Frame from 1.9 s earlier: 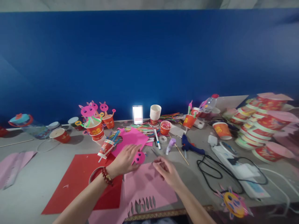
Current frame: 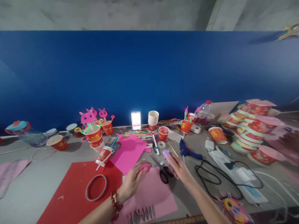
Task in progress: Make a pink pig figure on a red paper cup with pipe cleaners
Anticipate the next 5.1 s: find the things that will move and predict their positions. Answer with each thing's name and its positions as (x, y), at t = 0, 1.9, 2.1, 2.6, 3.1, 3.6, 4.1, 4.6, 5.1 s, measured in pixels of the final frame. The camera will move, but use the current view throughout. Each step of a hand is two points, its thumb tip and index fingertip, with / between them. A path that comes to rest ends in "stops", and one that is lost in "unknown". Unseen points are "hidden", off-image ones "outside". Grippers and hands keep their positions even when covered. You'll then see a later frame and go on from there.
pink paper pig face: (146, 167) (141, 162) (142, 164) (145, 171) stops
purple and white glue stick: (169, 159) (166, 165) (161, 167) (165, 178) (159, 178) (154, 177) (155, 175) stops
purple glue stick cap: (166, 154) (157, 156) stops
left hand: (146, 167)/(152, 165) (140, 158)/(146, 163) (142, 164)/(147, 164) (140, 172)/(147, 166) (148, 171)/(149, 179) (146, 176)/(147, 182) stops
right hand: (168, 155)/(166, 161) (163, 168)/(162, 160) (160, 172)/(158, 160) (164, 180)/(163, 172) (156, 177)/(155, 172) (151, 176)/(149, 171) (151, 174)/(149, 171) (151, 173)/(150, 171) (151, 171)/(151, 169)

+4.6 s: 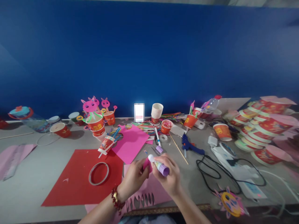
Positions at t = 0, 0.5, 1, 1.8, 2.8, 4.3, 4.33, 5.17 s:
purple and white glue stick: (159, 166) (158, 166) (157, 166) (163, 162) (157, 167) (157, 168) (158, 167) (168, 158)
right hand: (153, 165)/(152, 163) (153, 163)/(153, 162) (154, 163)/(153, 161) (157, 159)/(158, 159) (153, 165)/(151, 162) (153, 166)/(151, 162) (154, 165)/(151, 162) (164, 157)/(164, 154)

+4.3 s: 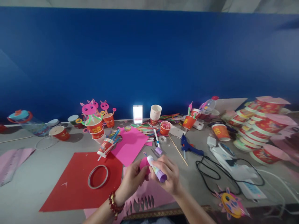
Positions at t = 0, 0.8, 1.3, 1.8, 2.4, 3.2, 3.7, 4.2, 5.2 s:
pink paper pig face: (144, 164) (144, 165) (143, 164) (152, 160) (161, 156) (160, 160) (162, 162) (162, 162) (135, 151)
purple and white glue stick: (157, 169) (167, 159) (174, 157) (176, 158) (179, 158) (171, 156) (172, 158) (170, 156) (173, 147)
purple glue stick cap: (158, 151) (158, 151) (158, 151) (160, 152) (163, 154) (163, 155) (167, 157) (166, 155) (176, 143)
right hand: (153, 167)/(150, 164) (162, 159)/(162, 156) (175, 157)/(173, 155) (175, 159)/(175, 158) (177, 157)/(177, 155) (172, 156)/(172, 158) (172, 158)/(173, 159) (171, 156)/(170, 156) (170, 149)/(172, 146)

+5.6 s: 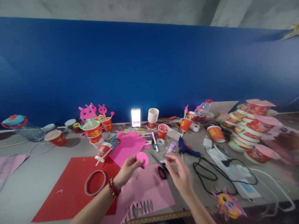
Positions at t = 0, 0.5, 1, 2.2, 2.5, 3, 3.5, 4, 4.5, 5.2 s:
pink paper pig face: (142, 159) (144, 170) (143, 167) (154, 183) (154, 184) (148, 168) (135, 162) (135, 164) (136, 165) (141, 169)
left hand: (144, 159)/(145, 162) (142, 171)/(145, 180) (142, 166)/(145, 171) (150, 190)/(149, 179) (151, 187)/(149, 179) (149, 173)/(151, 166) (134, 162)/(134, 163) (134, 164)/(135, 166) (134, 164)/(136, 167) (141, 168)/(141, 171)
right hand: (168, 162)/(167, 157) (145, 167)/(144, 167) (147, 162)/(148, 165) (163, 187)/(158, 179) (161, 184)/(159, 182) (149, 175)/(148, 170) (146, 157)/(144, 157) (145, 157)/(144, 156) (144, 158)/(144, 158) (144, 158)/(147, 160)

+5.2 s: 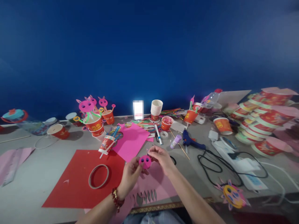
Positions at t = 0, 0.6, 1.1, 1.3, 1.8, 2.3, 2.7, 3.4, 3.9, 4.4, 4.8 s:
pink paper pig face: (145, 162) (145, 162) (144, 161) (144, 161) (138, 156) (138, 157) (140, 158) (145, 163) (145, 163) (144, 162) (142, 159)
small light pink paper ear: (148, 152) (148, 153) (147, 152) (147, 153) (140, 148) (141, 150) (142, 151) hidden hidden hidden (145, 151)
small light pink paper ear: hidden hidden hidden hidden hidden hidden (148, 147) (143, 154) (143, 155) (142, 154) (138, 152)
left hand: (145, 161)/(145, 164) (144, 161)/(144, 163) (145, 161)/(145, 162) (144, 161)/(144, 162) (138, 156)/(139, 157) (137, 157)/(138, 157) (138, 157)/(140, 159) (144, 162)/(144, 164) (144, 162)/(144, 164) (144, 161)/(144, 162) (141, 159)/(142, 161)
right hand: (148, 152)/(150, 154) (147, 152)/(150, 154) (147, 153)/(148, 155) (145, 155)/(148, 156) (148, 151)/(147, 150) (150, 152)/(148, 152) (149, 148)/(148, 149) (143, 153)/(144, 153) (142, 154)/(144, 154) (143, 152)/(142, 153) (145, 156)/(147, 158)

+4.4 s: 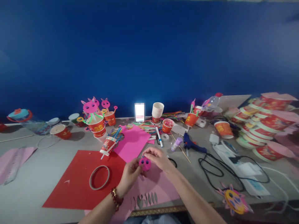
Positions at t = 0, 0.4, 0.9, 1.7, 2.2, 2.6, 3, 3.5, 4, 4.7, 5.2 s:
left hand: (145, 163)/(145, 164) (142, 161)/(143, 162) (140, 158)/(140, 158) (139, 158)/(138, 160) (140, 158)/(139, 160) (140, 159)/(140, 159) (142, 161)/(139, 157) (142, 161)/(140, 157) (143, 161)/(140, 157) (142, 160)/(139, 156) (128, 156)/(129, 170)
right hand: (144, 154)/(143, 155) (146, 158)/(148, 160) (144, 159)/(148, 163) (143, 160)/(147, 164) (144, 160)/(147, 164) (145, 159)/(148, 164) (145, 159)/(148, 164) (145, 157)/(147, 160) (146, 157)/(146, 159) (146, 159)/(149, 163) (150, 157)/(152, 162)

